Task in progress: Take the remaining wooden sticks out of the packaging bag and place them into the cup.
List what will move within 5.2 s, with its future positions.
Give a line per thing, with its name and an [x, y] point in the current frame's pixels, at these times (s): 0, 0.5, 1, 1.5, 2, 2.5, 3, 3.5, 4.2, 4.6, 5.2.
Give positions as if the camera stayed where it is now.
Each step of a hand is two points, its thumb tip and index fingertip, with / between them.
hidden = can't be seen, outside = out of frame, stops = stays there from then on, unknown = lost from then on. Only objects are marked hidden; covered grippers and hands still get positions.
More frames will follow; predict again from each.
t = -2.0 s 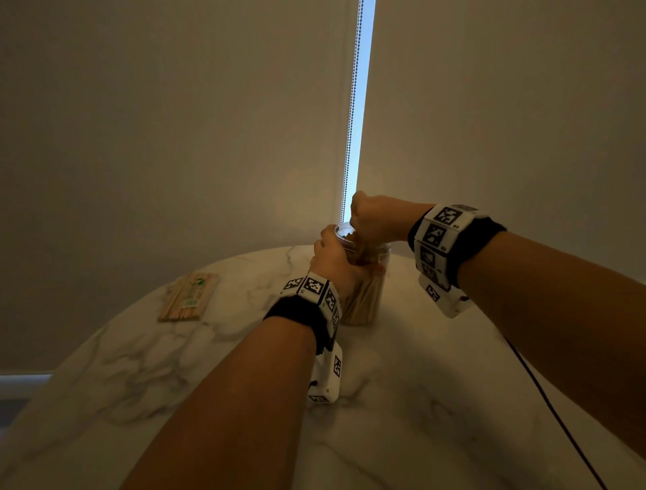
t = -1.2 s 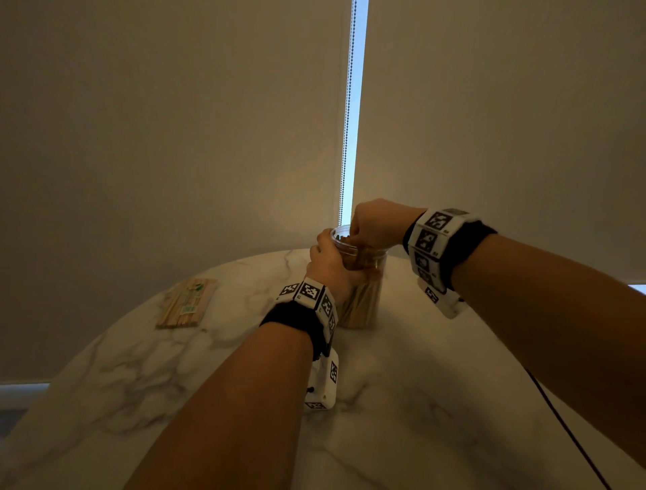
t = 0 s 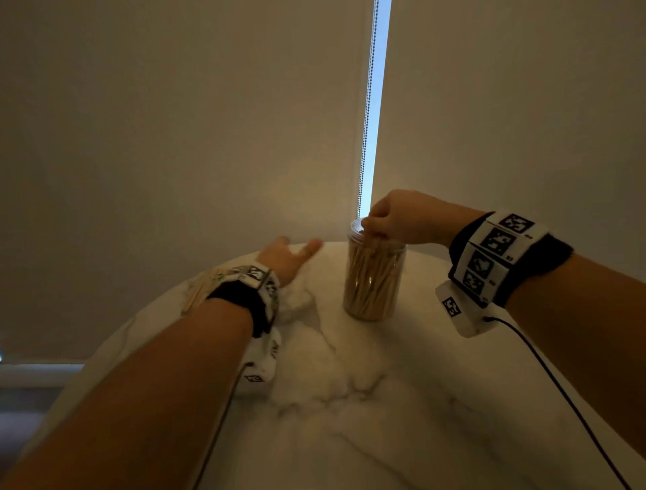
clear plastic packaging bag: [203, 289] [271, 322] [371, 369] [368, 373] [340, 373] [324, 294] [350, 269] [273, 297] [328, 367] [361, 409] [361, 409]
bundle of wooden sticks: [203, 290] [269, 324] [374, 378] [376, 389] [346, 387] [327, 303] [394, 360] [453, 377] [423, 406] [402, 406] [403, 395]
left hand: [317, 242]/[285, 245] [247, 310]/[234, 307] [336, 331]/[361, 325] [387, 311]/[391, 305] [346, 331]/[363, 334] [328, 266]/[333, 254] [350, 225]/[348, 225] [279, 277]/[272, 261] [415, 351]/[407, 392] [407, 348]/[385, 388] [402, 331]/[387, 369]
right hand: [364, 219]/[375, 235] [368, 296]/[365, 300] [412, 333]/[391, 324] [444, 377]/[451, 398] [420, 486]/[392, 433] [425, 341]/[398, 386] [417, 375]/[396, 399] [467, 349]/[469, 390] [440, 340]/[446, 387] [406, 350]/[423, 398] [401, 348]/[415, 402]

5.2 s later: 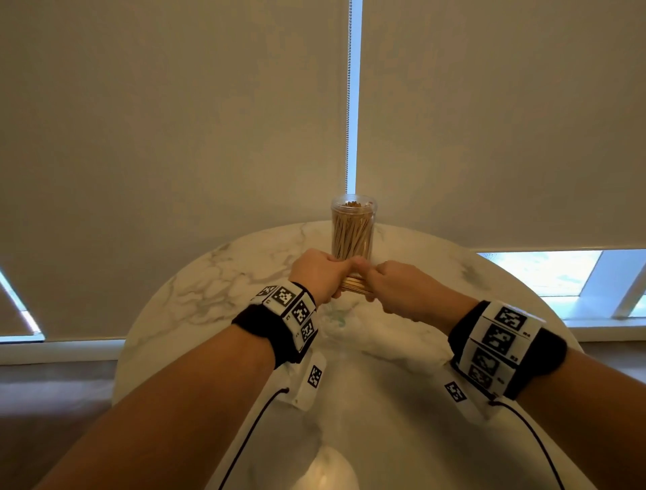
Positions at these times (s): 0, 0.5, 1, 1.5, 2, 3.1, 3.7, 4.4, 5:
bundle of wooden sticks: [354, 284] [373, 245] [372, 185] [360, 192] [359, 203] [352, 205] [348, 201] [348, 212] [354, 227]
left hand: [360, 257]/[351, 280] [349, 216]/[360, 245] [378, 212]/[321, 181] [369, 219]/[340, 197] stops
right hand: [353, 259]/[366, 295] [387, 242]/[389, 245] [392, 182]/[395, 181] [372, 179]/[371, 177] [365, 184]/[365, 186] [342, 186]/[356, 198] [353, 188]/[347, 188] [343, 194]/[354, 203] [337, 200]/[342, 207]

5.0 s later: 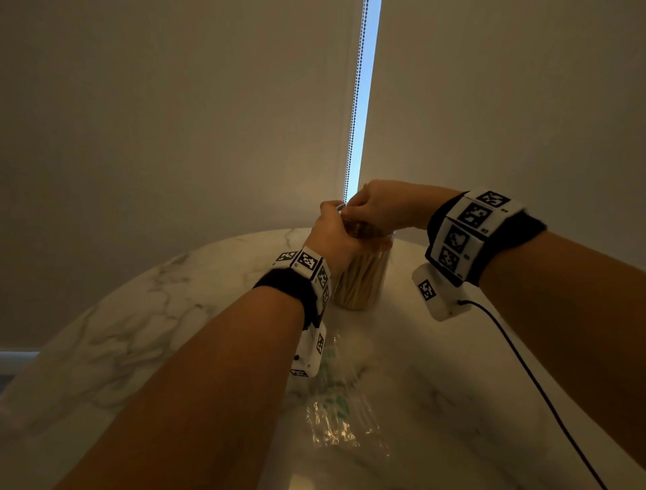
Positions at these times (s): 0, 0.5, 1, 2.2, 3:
right hand: [341, 209]/[347, 219] [349, 189]/[358, 182] [379, 202]/[380, 190] [358, 212]/[356, 212] [341, 203]/[350, 208]

